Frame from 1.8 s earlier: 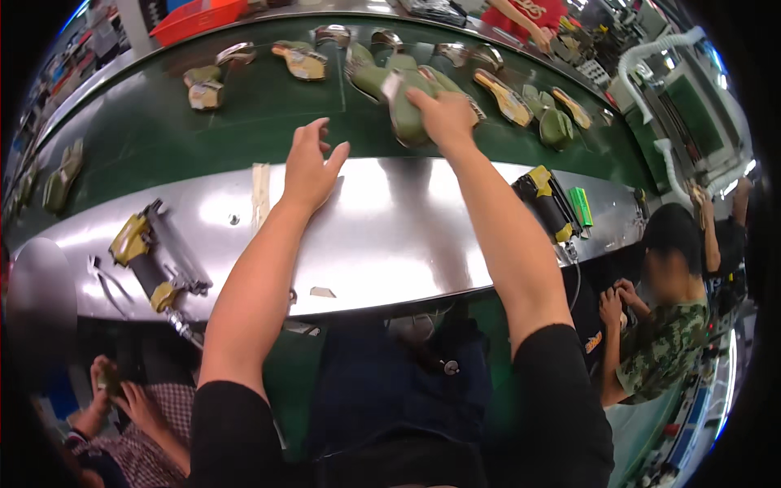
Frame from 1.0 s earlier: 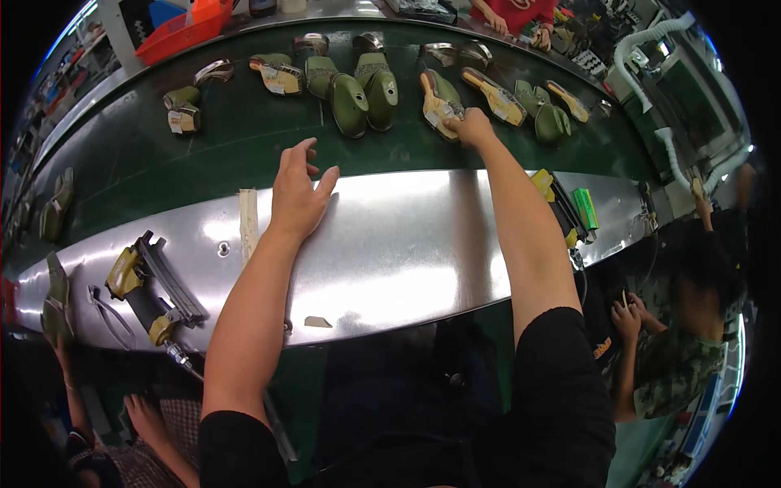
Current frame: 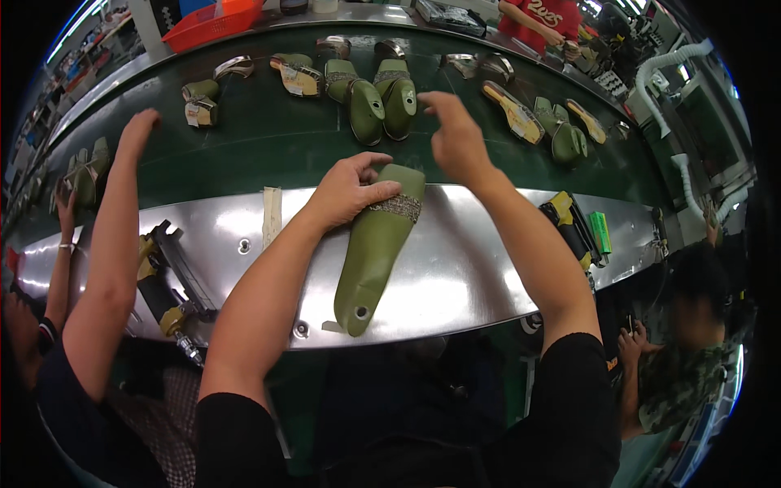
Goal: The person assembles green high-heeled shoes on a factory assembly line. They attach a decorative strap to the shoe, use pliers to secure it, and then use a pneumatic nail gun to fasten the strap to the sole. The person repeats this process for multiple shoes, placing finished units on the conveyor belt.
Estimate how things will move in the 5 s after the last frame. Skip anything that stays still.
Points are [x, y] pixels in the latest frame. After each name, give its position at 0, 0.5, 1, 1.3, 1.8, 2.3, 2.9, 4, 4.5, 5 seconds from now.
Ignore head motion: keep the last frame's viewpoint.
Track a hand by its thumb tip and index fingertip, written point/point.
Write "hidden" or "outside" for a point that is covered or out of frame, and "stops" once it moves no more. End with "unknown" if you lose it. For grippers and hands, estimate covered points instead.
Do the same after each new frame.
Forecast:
green shoe last with rhinestone band: [378, 248] [384, 253] [388, 245] [388, 242] [390, 242] [392, 237] [394, 246] [426, 213] [359, 222] [476, 215]
green shoe last with rhinestone band: [512, 112] [512, 112] [512, 112] [512, 112] [512, 112] [512, 112] [502, 110] [496, 239] [515, 264] [541, 262]
metallic strap loop: [390, 50] [390, 50] [390, 50] [390, 52] [412, 41] [455, 52] [517, 80] [595, 318] [614, 327] [667, 321]
metallic strap loop: [459, 63] [459, 63] [459, 63] [459, 63] [459, 63] [459, 63] [511, 79] [529, 245] [549, 246] [581, 213]
left hand: [396, 189]/[388, 161] [393, 194]/[392, 174] [389, 199]/[393, 178] [390, 200]/[393, 178] [392, 197]/[396, 176] [393, 198]/[395, 176] [405, 184]/[403, 172] [464, 275]/[475, 199] [352, 242]/[337, 196] [475, 257]/[459, 203]
right hand: [436, 126]/[422, 100] [400, 51]/[414, 44] [403, 57]/[402, 57] [372, 64]/[376, 49] [405, 45]/[406, 44] [462, 66]/[462, 60] [496, 114]/[516, 112] [507, 236]/[515, 215] [521, 254]/[526, 222] [525, 222]/[529, 200]

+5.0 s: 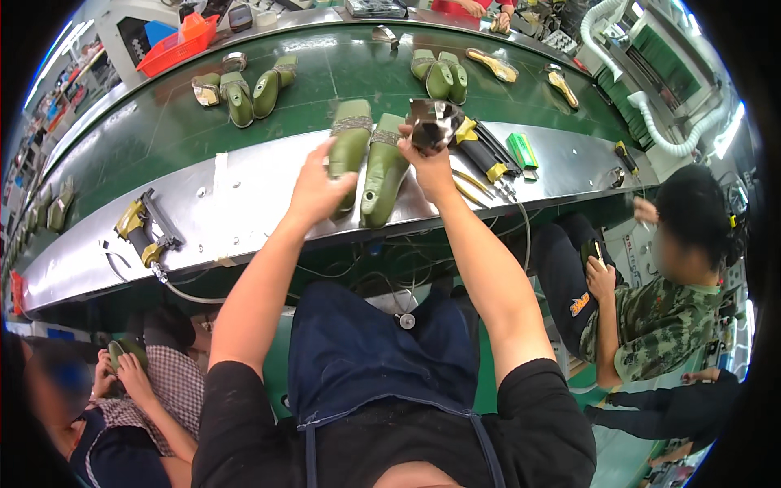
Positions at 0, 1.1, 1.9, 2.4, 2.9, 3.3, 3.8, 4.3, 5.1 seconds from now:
green shoe last with rhinestone band: [348, 146] [348, 148] [348, 148] [348, 148] [347, 145] [330, 185] [326, 187] [330, 185] [343, 245]
metallic strap loop: [433, 126] [343, 168] [415, 215] [419, 197] [397, 182] [328, 195] [334, 208] [329, 228] [349, 262]
metallic strap loop: [436, 118] [249, 187] [235, 186] stops
left hand: [350, 178]/[331, 140] [236, 166]/[239, 173] [378, 190]/[393, 153] [395, 175]/[396, 157] [352, 182]/[336, 159] [337, 236]/[324, 219] [321, 198]/[335, 174] [329, 201]/[341, 180] [340, 277]/[347, 206]
right hand: [397, 144]/[402, 128] [382, 153]/[359, 134] [422, 176]/[406, 157] [460, 179]/[451, 165] [435, 167]/[426, 162] [350, 175]/[345, 167] [346, 190]/[344, 180] [321, 263]/[315, 252] [357, 268]/[347, 240]

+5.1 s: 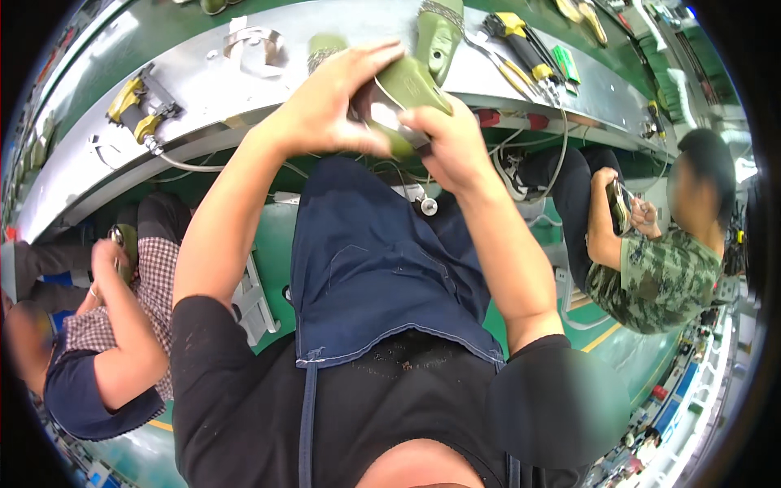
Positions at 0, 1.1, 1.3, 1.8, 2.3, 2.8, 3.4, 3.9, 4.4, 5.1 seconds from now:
green shoe last with rhinestone band: [388, 95] [428, 247] [428, 243] [432, 241] stops
metallic strap loop: [388, 120] [437, 203] [438, 200] [446, 188] [447, 186] [453, 188] [449, 187] [450, 187] [447, 187] [444, 195]
left hand: [379, 132]/[401, 51] [440, 231]/[437, 233] [428, 200]/[431, 207] [439, 181]/[444, 186] [445, 187]/[449, 185] [443, 191]/[449, 179] [440, 193]/[445, 181] [444, 188]/[443, 183] [443, 188]/[442, 182] [445, 244]/[441, 232]
right hand: [405, 120]/[393, 90] [441, 197]/[442, 210] [446, 197]/[441, 204] [452, 198]/[448, 199] [457, 198]/[458, 186] [460, 198]/[461, 189] [456, 201]/[457, 187] [457, 194]/[454, 186] [452, 191]/[451, 187] [435, 219]/[425, 229]

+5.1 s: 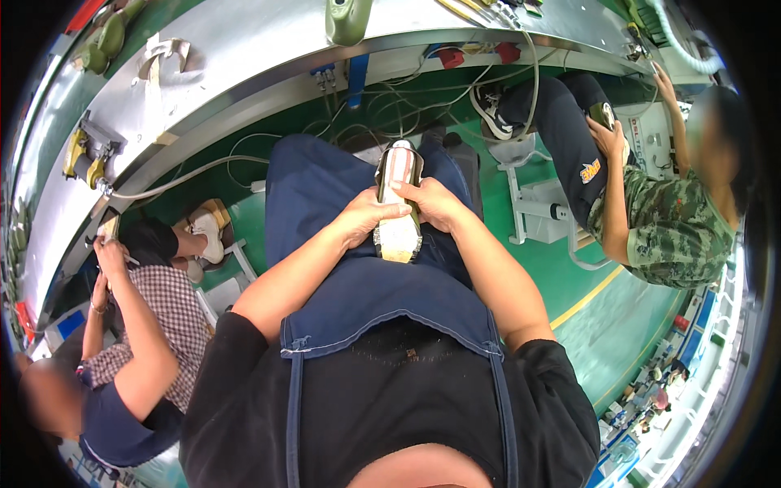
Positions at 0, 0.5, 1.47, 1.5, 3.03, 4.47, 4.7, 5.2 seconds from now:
yellow-handled pliers: [464, 11] [460, 29] [453, 63] [459, 75] [427, 204] hidden hidden hidden
yellow and black pneumatic nail gun: [498, 3] [498, 3] [498, 3] [498, 3] [498, 3] [498, 3] [501, 18] [509, 67]
left hand: [408, 207]/[407, 193] [404, 204]/[403, 202] [406, 207]/[400, 203] [407, 207]/[401, 203] [407, 207]/[403, 204] [407, 180]/[396, 204] [407, 185]/[390, 206] [411, 187]/[401, 206]
right hand: [394, 181]/[390, 192] [393, 185]/[393, 201] [456, 77]/[463, 64] [459, 96]/[466, 86] [448, 220]/[448, 213] outside outside [501, 88]/[495, 70]

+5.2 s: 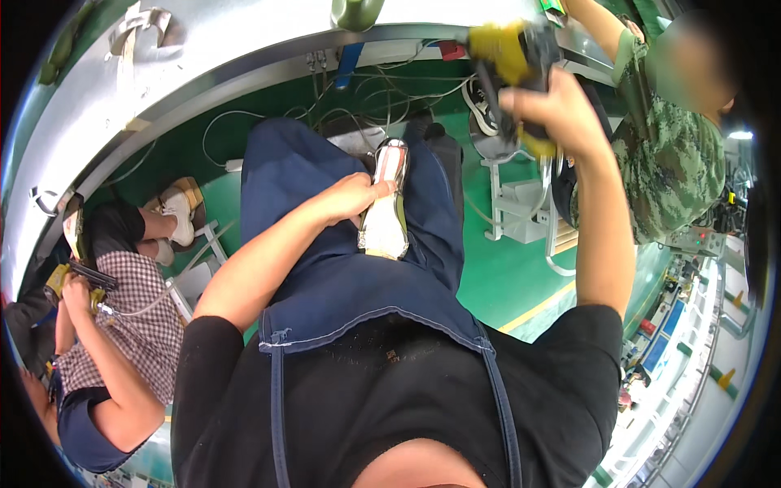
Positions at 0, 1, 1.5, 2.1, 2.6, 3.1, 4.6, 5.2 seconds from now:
green shoe last with rhinestone band: [387, 200] [392, 204] [390, 213] [391, 208] [392, 210] [393, 208] [384, 212] [387, 226]
metallic strap loop: [392, 148] [399, 149] [398, 160] [397, 155] [398, 156] [402, 156] [394, 162] [397, 176]
yellow-handled pliers: hidden hidden hidden [412, 187] [400, 191] [403, 196] [398, 216] hidden
yellow and black pneumatic nail gun: [515, 76] [476, 180] outside outside outside outside outside outside
left hand: [395, 185]/[382, 202] [401, 186]/[390, 207] [393, 215]/[373, 169] [391, 211]/[372, 169] [391, 211]/[373, 168] [393, 135]/[419, 139] [384, 185]/[393, 205] [389, 207]/[380, 198]
right hand: [506, 99]/[501, 78] [487, 213]/[483, 190] [491, 3]/outside [437, 200]/[434, 185] [417, 209]/[424, 200] [430, 221]/[428, 206] [414, 224]/[421, 213] [479, 9]/outside

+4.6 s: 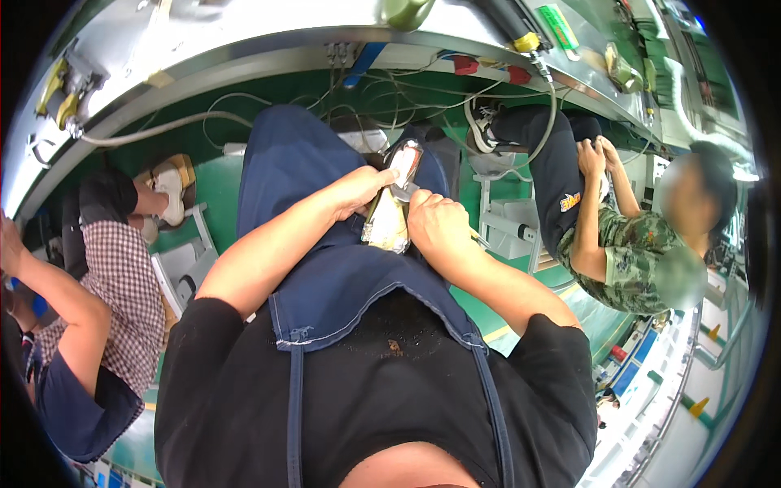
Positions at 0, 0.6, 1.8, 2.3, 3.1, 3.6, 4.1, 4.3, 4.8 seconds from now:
green shoe last with rhinestone band: [393, 198] [394, 212] [421, 242] [398, 209] [365, 200] [358, 160] [375, 162] [373, 163] [408, 162]
metallic strap loop: [408, 151] [408, 165] [432, 183] [411, 162] [379, 155] [362, 209] [377, 225] [375, 226] [400, 218]
yellow-handled pliers: [412, 198] hidden hidden hidden hidden [456, 23] stops
yellow and black pneumatic nail gun: [510, 22] [495, 10] [474, 225] [545, 74] [491, 21] stops
left hand: [397, 171]/[401, 193] [399, 192]/[388, 187] [438, 230]/[429, 208] [410, 211]/[406, 196] [381, 194]/[379, 182] [371, 199]/[354, 101] [382, 193]/[385, 87] [384, 200]/[385, 90] [409, 207]/[414, 93]
right hand: [424, 209]/[431, 199] [504, 25]/[523, 14] [489, 256]/[483, 238] [537, 93]/[546, 74] [430, 6]/outside [399, 181]/[397, 153] [391, 234]/[413, 221] [388, 235]/[409, 222] [377, 211]/[445, 90]

